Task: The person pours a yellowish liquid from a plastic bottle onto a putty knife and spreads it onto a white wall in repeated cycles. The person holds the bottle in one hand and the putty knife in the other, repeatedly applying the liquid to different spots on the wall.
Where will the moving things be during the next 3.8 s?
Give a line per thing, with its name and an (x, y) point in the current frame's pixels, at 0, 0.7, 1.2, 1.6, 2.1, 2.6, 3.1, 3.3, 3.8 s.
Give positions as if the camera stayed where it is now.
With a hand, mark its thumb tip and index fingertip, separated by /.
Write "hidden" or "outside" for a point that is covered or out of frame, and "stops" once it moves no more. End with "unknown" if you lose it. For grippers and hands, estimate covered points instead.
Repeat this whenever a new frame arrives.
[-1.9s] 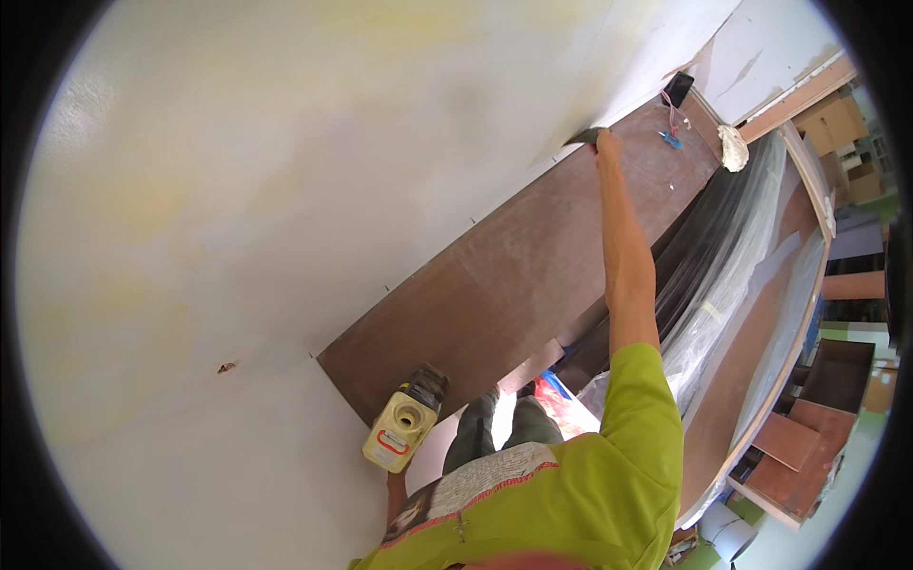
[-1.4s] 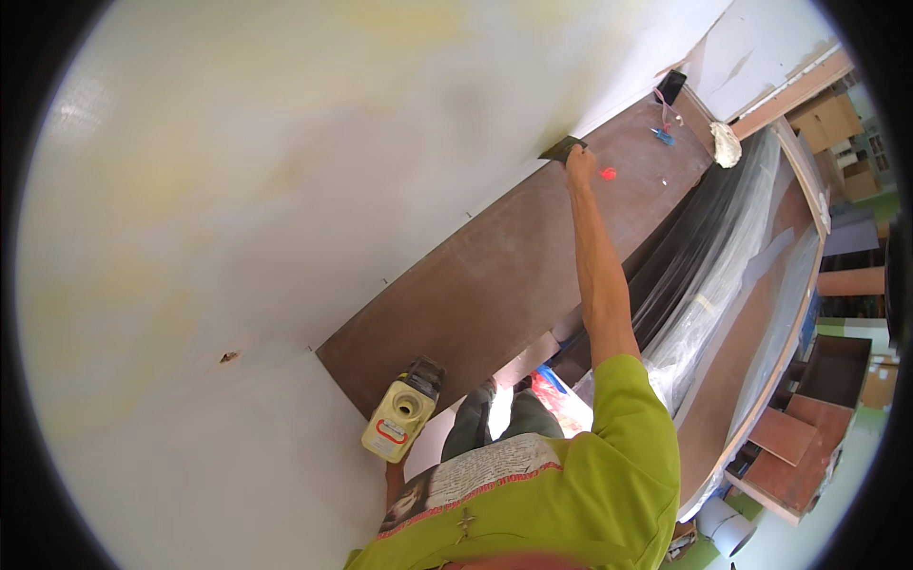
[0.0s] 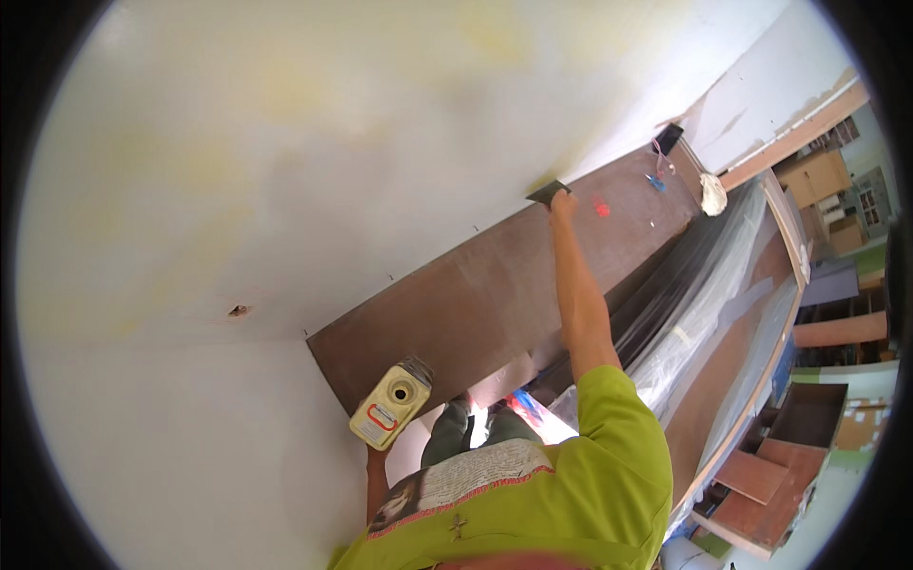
dark putty knife: (548, 192) (625, 89) (646, 47) (577, 137) (540, 194) (591, 84) (593, 85) (532, 130) (574, 86)
right hand: (560, 188)/(554, 188) (649, 85)/(635, 82) (645, 85)/(647, 59) (575, 172)/(574, 146) (547, 197)/(547, 188) (617, 76)/(609, 79) (576, 120)/(588, 101) (522, 160)/(532, 136) (563, 123)/(572, 97)

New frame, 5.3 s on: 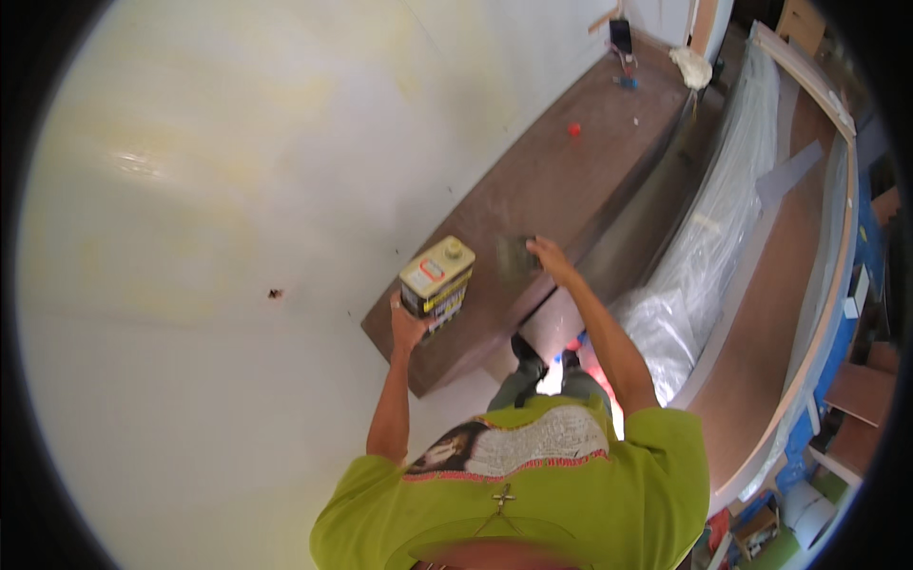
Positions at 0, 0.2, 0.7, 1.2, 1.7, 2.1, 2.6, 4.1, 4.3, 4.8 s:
yellow and black adhesive can: (437, 282) (444, 282) (468, 276) (479, 279) (482, 281) (484, 283) (485, 285) (474, 284) (457, 286) (429, 305)
dark putty knife: (519, 254) (518, 247) (532, 254) (542, 266) (546, 272) (544, 276) (546, 279) (535, 272) (514, 263) (473, 266)
left hand: (436, 317)/(407, 291) (439, 314)/(412, 283) (452, 307)/(439, 270) (460, 307)/(453, 268) (464, 310)/(460, 268) (465, 311)/(462, 269) (466, 311)/(464, 269) (454, 315)/(446, 274) (440, 322)/(423, 283) (432, 341)/(402, 316)
right hand: (525, 243)/(528, 238) (529, 231)/(526, 231) (539, 240)/(539, 236) (550, 253)/(546, 250) (555, 259)/(551, 256) (555, 263)/(556, 259) (557, 265)/(560, 262) (546, 257)/(549, 254) (524, 246)/(526, 243) (474, 248)/(472, 248)

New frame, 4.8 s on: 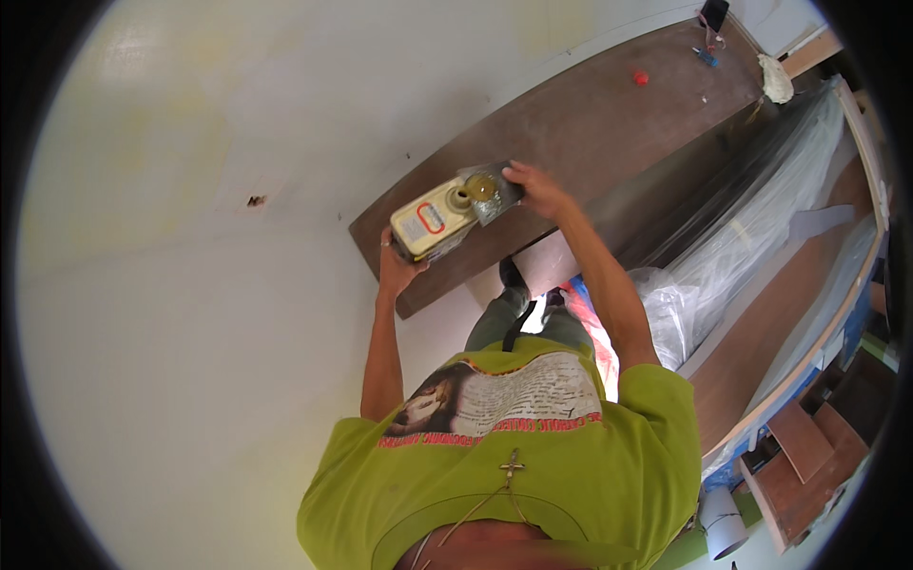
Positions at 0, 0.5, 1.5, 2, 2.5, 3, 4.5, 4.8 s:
yellow and black adhesive can: (432, 222) (408, 257) (413, 276) (419, 270) (415, 270) (411, 284) (420, 260) (419, 266)
dark putty knife: (492, 191) (560, 94) (609, 40) outside outside (611, 20) outside (544, 5)
left hand: (428, 264)/(399, 229) (419, 288)/(407, 272) (425, 300)/(412, 280) (428, 298)/(415, 278) (426, 296)/(414, 277) (422, 307)/(406, 286) (430, 287)/(417, 270) (429, 291)/(419, 277)
right hand: (499, 173)/(494, 170) (583, 90)/(576, 85) (621, 35)/(616, 34) outside unknown

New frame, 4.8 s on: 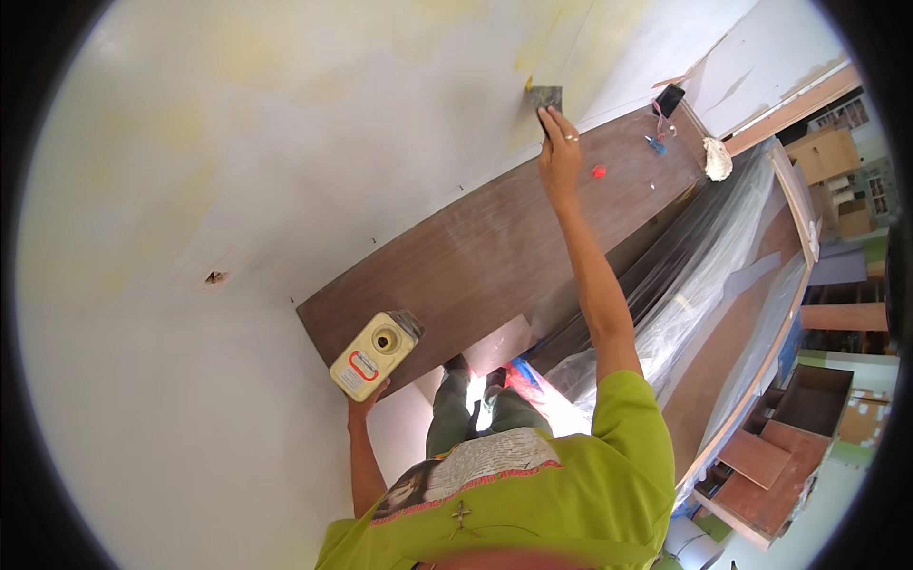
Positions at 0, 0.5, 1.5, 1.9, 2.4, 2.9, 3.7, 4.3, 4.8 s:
dark putty knife: (546, 101) (514, 159) outside (511, 62) (495, 167) (499, 179) (540, 143) (540, 147) (508, 147)
right hand: (550, 134)/(541, 111) (508, 183)/(512, 166) outside (513, 108)/(499, 71) (491, 194)/(487, 170) (512, 179)/(509, 171) (554, 136)/(547, 137) (551, 147)/(547, 145) (519, 143)/(515, 139)

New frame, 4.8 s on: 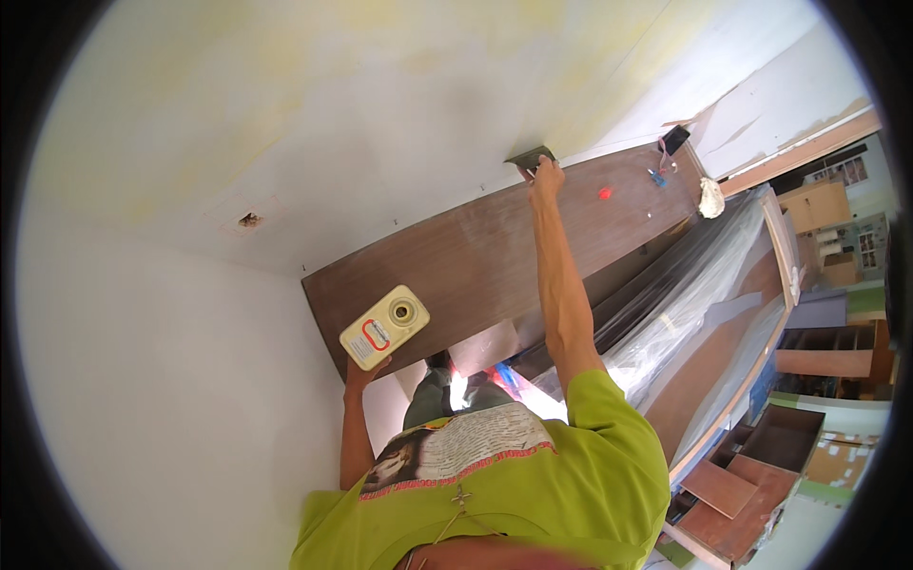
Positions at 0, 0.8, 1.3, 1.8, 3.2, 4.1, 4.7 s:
yellow and black adhesive can: (385, 326) (384, 309) (384, 317) (385, 320) (355, 303) stops
dark putty knife: (529, 158) (589, 5) (513, 142) (518, 136) (550, 290) (562, 315) (532, 326)
left hand: (390, 360)/(377, 340) (389, 349)/(373, 324) (389, 355)/(377, 331) (389, 354)/(375, 331) (369, 334)/(359, 319) stops
right hand: (540, 156)/(536, 152) outside (522, 171)/(527, 146) (525, 129)/(518, 129) (559, 287)/(550, 287) (570, 318)/(560, 319) (542, 323)/(532, 323)

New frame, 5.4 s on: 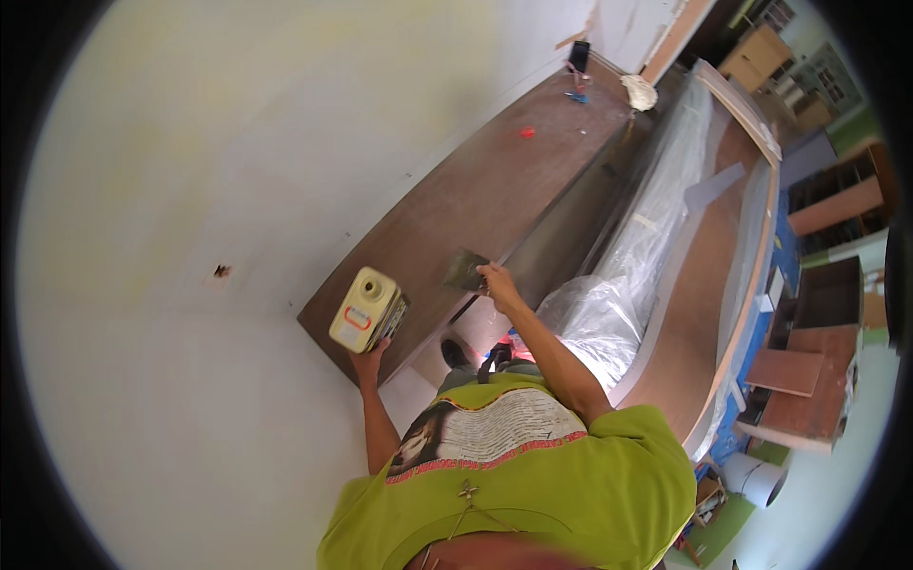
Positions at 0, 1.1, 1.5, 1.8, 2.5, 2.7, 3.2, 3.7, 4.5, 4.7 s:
yellow and black adhesive can: (369, 311) (427, 265) (399, 272) (378, 287) (406, 265) (418, 264) (433, 270) (441, 276) (445, 284) (446, 284)
dark putty knife: (466, 272) (494, 242) (474, 164) (448, 120) (482, 223) (489, 237) (491, 259) (490, 270) (497, 283) (497, 285)
left hand: (388, 341)/(367, 324) (407, 298)/(390, 259) (396, 310)/(362, 279) (388, 324)/(352, 304) (394, 306)/(367, 270) (400, 300)/(381, 261) (412, 297)/(403, 257) (418, 301)/(416, 259) (421, 307)/(423, 265) (421, 307)/(424, 265)
right hand: (478, 265)/(474, 267) (506, 229)/(499, 229) (477, 162)/(473, 167) (442, 129)/(445, 123) (494, 213)/(486, 215) (500, 224)/(493, 229) (503, 249)/(495, 245) (502, 261)/(498, 257) (508, 272)/(501, 272) (508, 275)/(501, 274)

